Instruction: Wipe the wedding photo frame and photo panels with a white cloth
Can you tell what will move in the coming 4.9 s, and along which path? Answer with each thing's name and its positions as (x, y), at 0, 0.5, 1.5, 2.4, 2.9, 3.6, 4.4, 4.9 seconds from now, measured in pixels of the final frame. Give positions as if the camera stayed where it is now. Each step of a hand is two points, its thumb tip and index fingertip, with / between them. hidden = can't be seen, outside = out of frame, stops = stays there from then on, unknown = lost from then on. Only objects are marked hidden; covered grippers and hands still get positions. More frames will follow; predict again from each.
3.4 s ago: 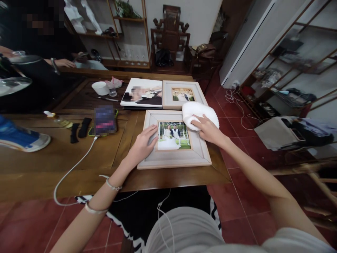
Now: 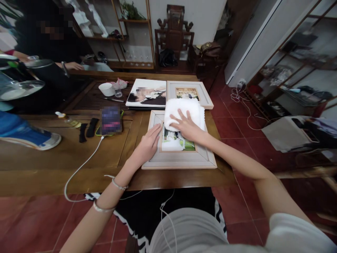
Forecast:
white fluffy cloth: (184, 115) (196, 166) (177, 146) (176, 114) (203, 113) (211, 146) (200, 156) (195, 113)
right hand: (186, 128)/(170, 125) (202, 183)/(181, 186) (171, 164)/(164, 164) (177, 124)/(163, 121) (200, 122)/(187, 120) (217, 153)/(200, 153) (213, 173)/(189, 171) (194, 128)/(182, 118)

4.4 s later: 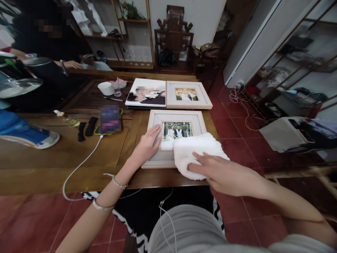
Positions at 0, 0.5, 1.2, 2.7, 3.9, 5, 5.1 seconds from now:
white fluffy cloth: (199, 155) (194, 113) (192, 159) (189, 115) (182, 113) (206, 137) (204, 129)
left hand: (161, 138)/(164, 128) (162, 137)/(163, 128) (161, 136)/(163, 128) (159, 137)/(164, 128) (159, 134)/(158, 119) (162, 139)/(165, 128) (162, 139)/(165, 129)
right hand: (211, 171)/(187, 169) (193, 127)/(181, 117) (200, 176)/(179, 173) (186, 129)/(172, 122) (176, 126)/(164, 120) (211, 145)/(203, 148) (204, 131)/(199, 130)

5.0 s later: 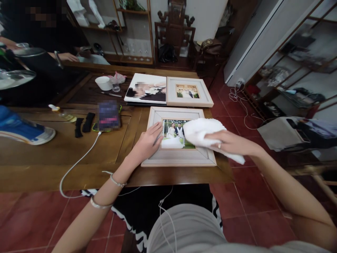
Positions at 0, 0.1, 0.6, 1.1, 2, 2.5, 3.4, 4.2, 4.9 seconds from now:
white fluffy cloth: (207, 135) (206, 127) (168, 111) (195, 110) (199, 121) (199, 129) (195, 149) (199, 144) (193, 111)
right hand: (212, 144)/(205, 147) (206, 129)/(201, 128) (171, 121)/(157, 121) (196, 119)/(184, 120) (200, 135)/(186, 131) (201, 150)/(185, 143) (203, 167)/(183, 162) (208, 160)/(184, 159) (193, 125)/(178, 119)

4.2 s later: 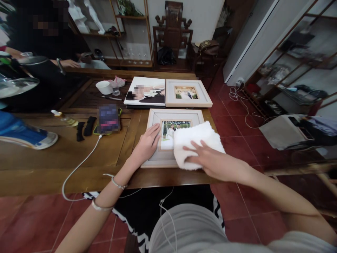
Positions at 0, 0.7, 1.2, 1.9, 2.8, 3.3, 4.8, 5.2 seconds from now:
white fluffy cloth: (197, 145) (192, 112) (195, 158) (184, 121) (174, 121) (190, 141) (206, 113) (209, 100)
left hand: (160, 136)/(163, 127) (160, 136)/(163, 127) (160, 136)/(163, 127) (160, 136)/(163, 127) (156, 136)/(158, 119) (162, 137)/(160, 122) (163, 139)/(164, 129) (163, 138)/(164, 129)
right hand: (207, 161)/(183, 160) (192, 125)/(177, 120) (208, 174)/(179, 178) (187, 135)/(169, 135) (172, 136)/(157, 133) (188, 160)/(177, 162) (208, 121)/(196, 122) (212, 118)/(199, 112)

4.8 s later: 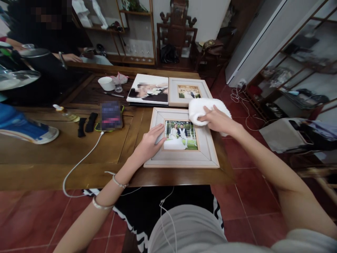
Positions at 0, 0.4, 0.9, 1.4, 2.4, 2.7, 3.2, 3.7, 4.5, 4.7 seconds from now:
white fluffy cloth: (209, 113) (213, 100) (200, 114) (204, 158) (204, 158) (199, 128) (198, 124) (194, 140) (190, 159) (191, 136)
right hand: (212, 121)/(198, 123) (216, 118)/(203, 113) (203, 127)/(190, 120) (213, 173)/(189, 170) (208, 172)/(192, 169) (199, 144)/(185, 135) (197, 138)/(183, 132) (194, 156)/(178, 149) (200, 174)/(172, 174) (195, 151)/(175, 146)

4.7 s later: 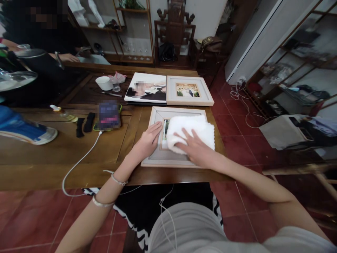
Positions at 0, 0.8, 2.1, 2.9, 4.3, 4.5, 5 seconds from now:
white fluffy cloth: (190, 134) (176, 136) (181, 111) (217, 148) (200, 125) (198, 110) (204, 149)
left hand: (160, 134)/(166, 126) (157, 130)/(160, 117) (164, 135)/(166, 127) stops
right hand: (194, 149)/(174, 145) (172, 152)/(159, 153) (185, 120)/(171, 120) (230, 161)/(206, 162) (202, 139)/(188, 129) (199, 123)/(186, 114) (214, 167)/(189, 164)

